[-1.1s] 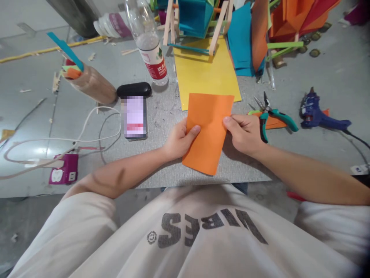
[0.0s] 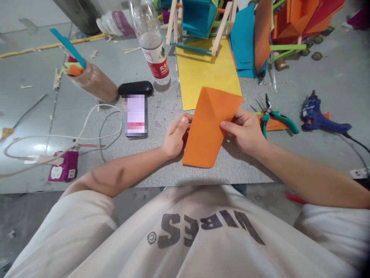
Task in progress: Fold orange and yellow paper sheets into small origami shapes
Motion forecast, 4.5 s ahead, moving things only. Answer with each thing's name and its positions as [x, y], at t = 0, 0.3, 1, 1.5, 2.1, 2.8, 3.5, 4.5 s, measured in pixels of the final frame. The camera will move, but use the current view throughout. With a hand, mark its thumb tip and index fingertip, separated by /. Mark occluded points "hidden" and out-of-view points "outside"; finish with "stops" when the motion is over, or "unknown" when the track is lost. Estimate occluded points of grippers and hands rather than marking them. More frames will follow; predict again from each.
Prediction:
orange paper sheet: [208, 127] [242, 126] [204, 128] [208, 143] [205, 149] [205, 150] [204, 150] [204, 142]
left hand: [189, 115]/[197, 125] [166, 112]/[179, 118] [205, 127]/[196, 112] [206, 130]/[204, 124] [204, 121]/[201, 130] [204, 124]/[204, 131] [202, 123]/[200, 132] [195, 116]/[196, 121]
right hand: [215, 122]/[219, 119] [214, 129]/[213, 117] [220, 133]/[214, 130] [209, 131]/[211, 125] [204, 137]/[207, 131] [216, 121]/[220, 129] [218, 117]/[226, 130] [211, 127]/[225, 137]

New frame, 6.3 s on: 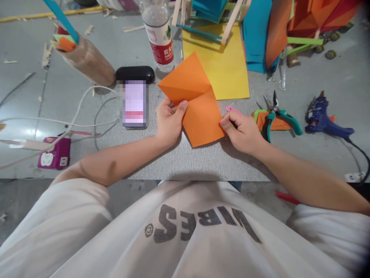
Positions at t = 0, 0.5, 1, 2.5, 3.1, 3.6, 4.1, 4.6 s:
orange paper sheet: [194, 100] [208, 120] [211, 127] [228, 129] [206, 128] [207, 133] [209, 133] [209, 135]
left hand: [188, 98]/[184, 94] [201, 114]/[197, 110] [207, 121]/[203, 115] [195, 112]/[190, 109] [204, 115]/[198, 107] [207, 119]/[203, 116] stops
right hand: [215, 120]/[227, 130] [233, 108]/[235, 107] [221, 112]/[227, 124] [232, 118]/[233, 120] [235, 110]/[234, 100] [207, 126]/[215, 127] [213, 122]/[218, 124] [216, 124]/[221, 121]

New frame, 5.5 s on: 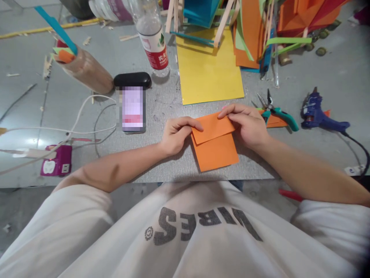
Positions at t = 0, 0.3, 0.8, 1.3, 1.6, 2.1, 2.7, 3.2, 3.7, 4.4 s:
orange paper sheet: [214, 141] [210, 134] [210, 138] [213, 153] [212, 155] [218, 143] [209, 130] stops
left hand: [194, 128]/[199, 131] [205, 126]/[196, 126] [201, 129]/[197, 125] [205, 138]/[204, 141] [208, 139]/[206, 141] [207, 130]/[204, 136] [207, 124]/[203, 123] [205, 122]/[195, 123] [204, 126]/[197, 116] [204, 127]/[196, 115]
right hand: [221, 115]/[221, 119] [215, 119]/[218, 118] [212, 128]/[217, 109] [207, 134]/[211, 131] [207, 129]/[212, 135] [217, 116]/[222, 123] [216, 115]/[222, 109] [209, 126]/[215, 110] [216, 126]/[217, 117] [217, 133]/[212, 130]

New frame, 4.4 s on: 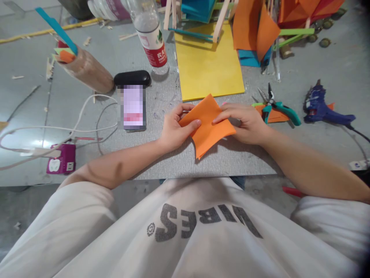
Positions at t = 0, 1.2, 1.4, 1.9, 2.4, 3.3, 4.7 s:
orange paper sheet: [206, 127] [204, 130] [207, 126] [207, 126] [207, 126] [212, 127] [215, 136]
left hand: [204, 123]/[196, 111] [200, 130]/[202, 127] [199, 127]/[202, 127] [197, 128]/[200, 129] [206, 128]/[197, 131] [200, 133]/[214, 124] [208, 145]/[213, 136]
right hand: [217, 129]/[212, 126] [210, 134]/[213, 130] [212, 132]/[214, 129] [212, 130]/[220, 130] [213, 127]/[228, 104] [220, 122]/[226, 109] [220, 123]/[221, 121]

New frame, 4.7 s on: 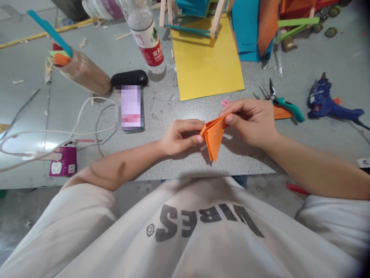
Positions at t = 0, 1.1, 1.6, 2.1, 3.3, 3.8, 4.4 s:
left hand: [206, 145]/[212, 135] [198, 131]/[201, 129] [202, 136]/[202, 128] [204, 133]/[206, 128] [208, 146]/[209, 138] [206, 146]/[204, 140] [204, 150]/[207, 135]
right hand: [218, 122]/[220, 120] [215, 121]/[218, 120] [219, 122]/[221, 126] [216, 128]/[222, 125] [216, 130]/[214, 127] [214, 132]/[214, 127] [219, 127]/[211, 126]

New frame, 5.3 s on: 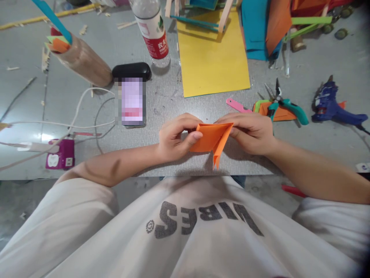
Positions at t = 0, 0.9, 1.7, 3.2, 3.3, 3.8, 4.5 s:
orange paper sheet: [213, 138] [212, 144] [218, 154] [213, 147] [213, 147] [212, 146] [207, 138]
left hand: [203, 145]/[203, 133] [198, 130]/[197, 132] [208, 139]/[197, 144] [205, 135]/[200, 135] [205, 134]/[201, 135] [208, 132]/[201, 131] [203, 127]/[198, 129]
right hand: [221, 134]/[212, 132] [220, 144]/[214, 140] [214, 150]/[221, 146] [211, 148]/[216, 148] [211, 149]/[215, 147] [210, 143]/[218, 147] [214, 143]/[208, 129]

